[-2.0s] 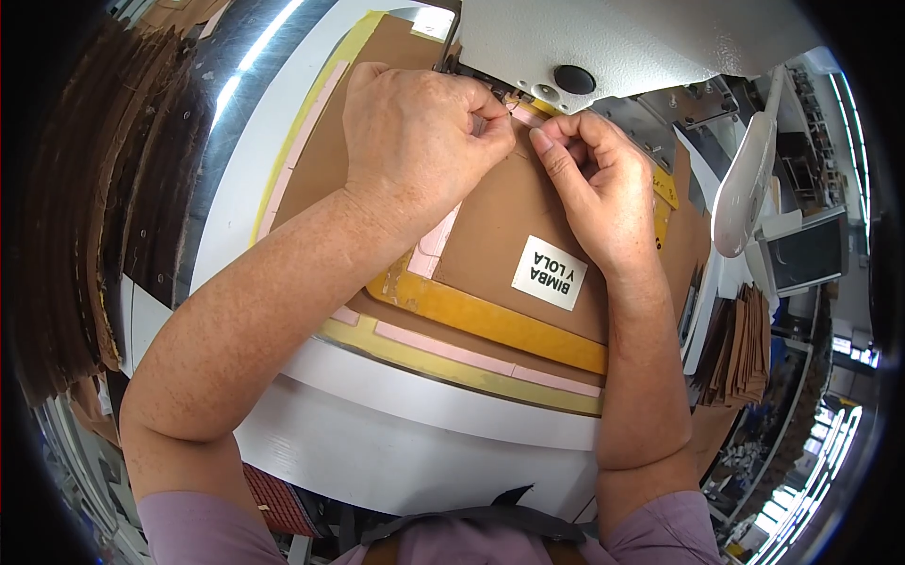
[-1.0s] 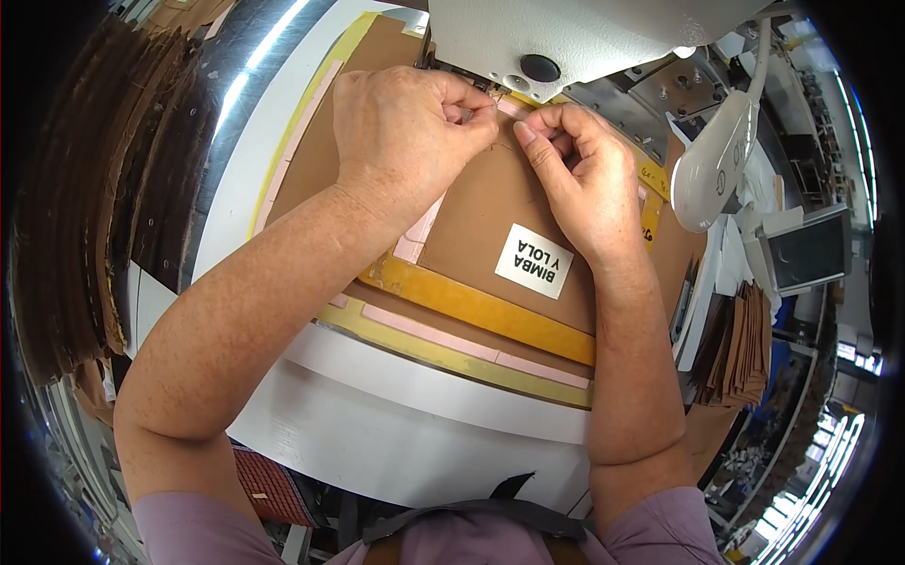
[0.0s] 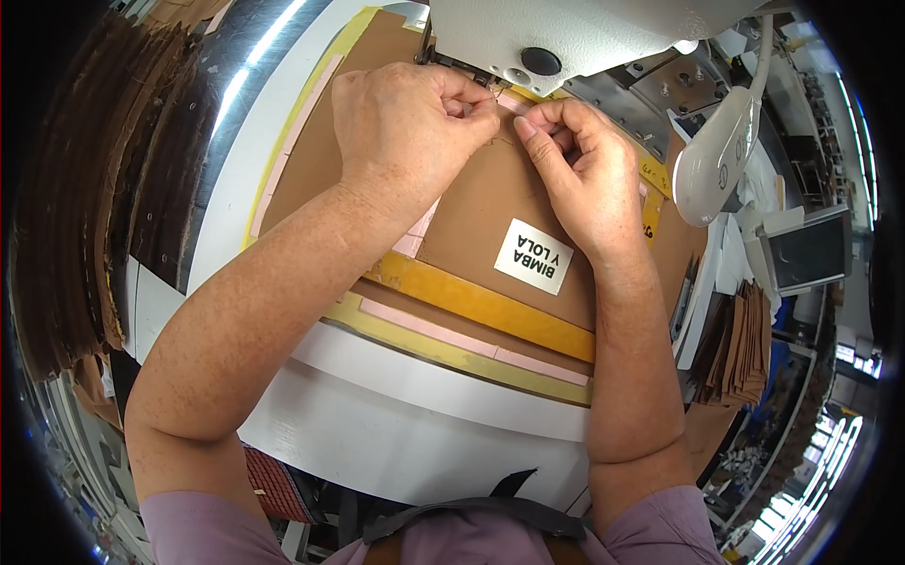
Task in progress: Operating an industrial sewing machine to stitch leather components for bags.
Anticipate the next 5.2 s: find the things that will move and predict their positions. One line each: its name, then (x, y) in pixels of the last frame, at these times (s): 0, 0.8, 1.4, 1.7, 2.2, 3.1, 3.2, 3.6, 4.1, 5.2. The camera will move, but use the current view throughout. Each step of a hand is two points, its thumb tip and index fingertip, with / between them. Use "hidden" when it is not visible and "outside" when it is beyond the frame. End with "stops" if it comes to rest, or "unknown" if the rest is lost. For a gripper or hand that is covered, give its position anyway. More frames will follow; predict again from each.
thin brown sewing thread: (502, 109) (497, 106) (485, 97) (486, 97) hidden hidden hidden hidden hidden hidden
left hand: (490, 111)/(478, 112) (485, 109)/(472, 108) (473, 107)/(460, 99) (474, 99)/(462, 91) (465, 96)/(453, 87) (476, 97)/(452, 88) (474, 97)/(451, 91) (471, 99)/(447, 96) (473, 103)/(446, 94) (473, 106)/(447, 97)
right hand: (519, 130)/(530, 121) (516, 127)/(524, 106) (502, 88)/(508, 70) (499, 94)/(496, 74) (492, 93)/(489, 79) (501, 91)/(495, 79) (496, 93)/(488, 78) (495, 93)/(490, 86) (498, 88)/(491, 83) (490, 91)/(487, 81)

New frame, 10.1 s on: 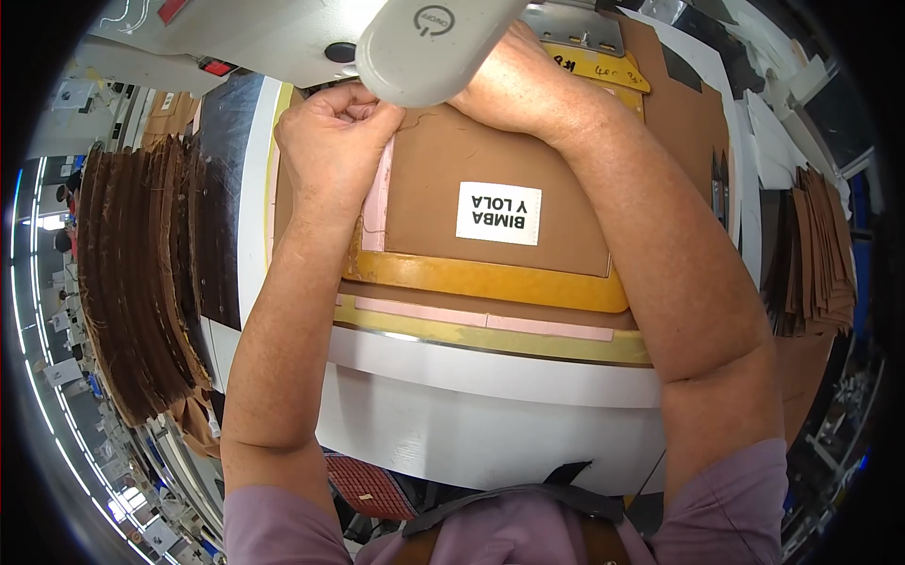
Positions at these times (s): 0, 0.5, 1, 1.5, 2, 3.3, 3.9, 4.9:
right hand: (416, 71)/(413, 66) (412, 70)/(404, 63) (411, 75)/(408, 67) (418, 71)/(424, 71) (418, 76)/(408, 61) (411, 73)/(399, 49) (412, 76)/(416, 70) (413, 76)/(415, 72)

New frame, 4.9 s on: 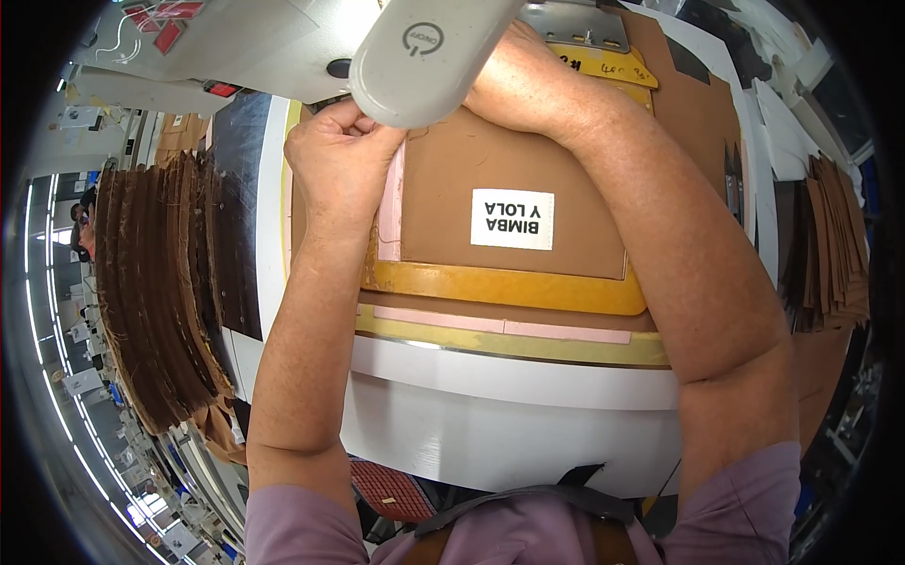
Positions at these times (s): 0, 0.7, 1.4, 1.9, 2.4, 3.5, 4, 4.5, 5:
thin brown sewing thread: hidden hidden (412, 116) (414, 132) (428, 111) (427, 104) (421, 90) stops
left hand: (406, 108)/(393, 115) (408, 109)/(396, 107) (411, 110)/(406, 105) (415, 133)/(415, 135) (424, 128)/(425, 140) (421, 125)/(422, 127) (415, 109)/(411, 113) stops
right hand: (419, 85)/(421, 82) (422, 80)/(425, 77) (428, 75)/(425, 66) (416, 136)/(410, 112) (429, 108)/(437, 101) (430, 71)/(445, 67) (446, 60)/(452, 50) (447, 77)/(456, 68) (441, 77)/(444, 65)

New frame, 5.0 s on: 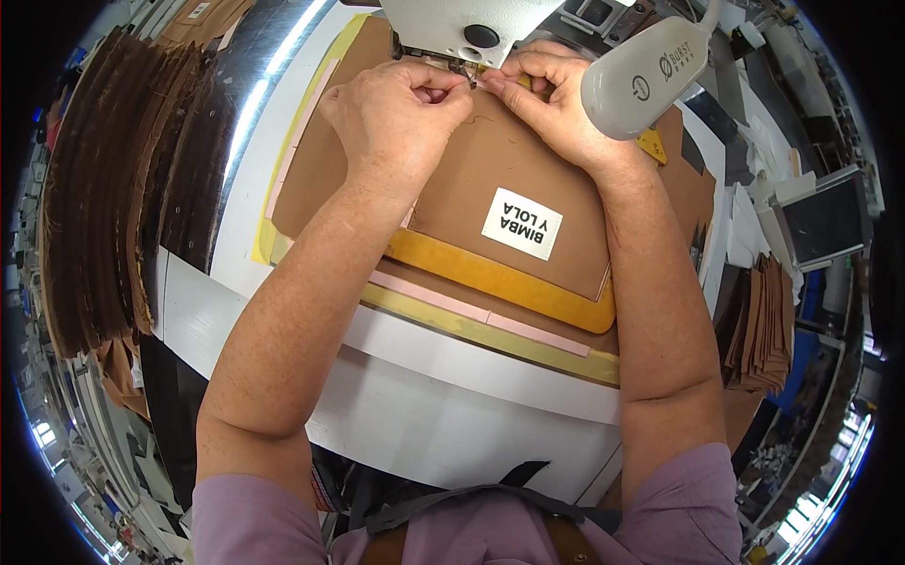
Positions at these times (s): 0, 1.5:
left hand: (465, 92)/(450, 91) (492, 421)/(477, 429)

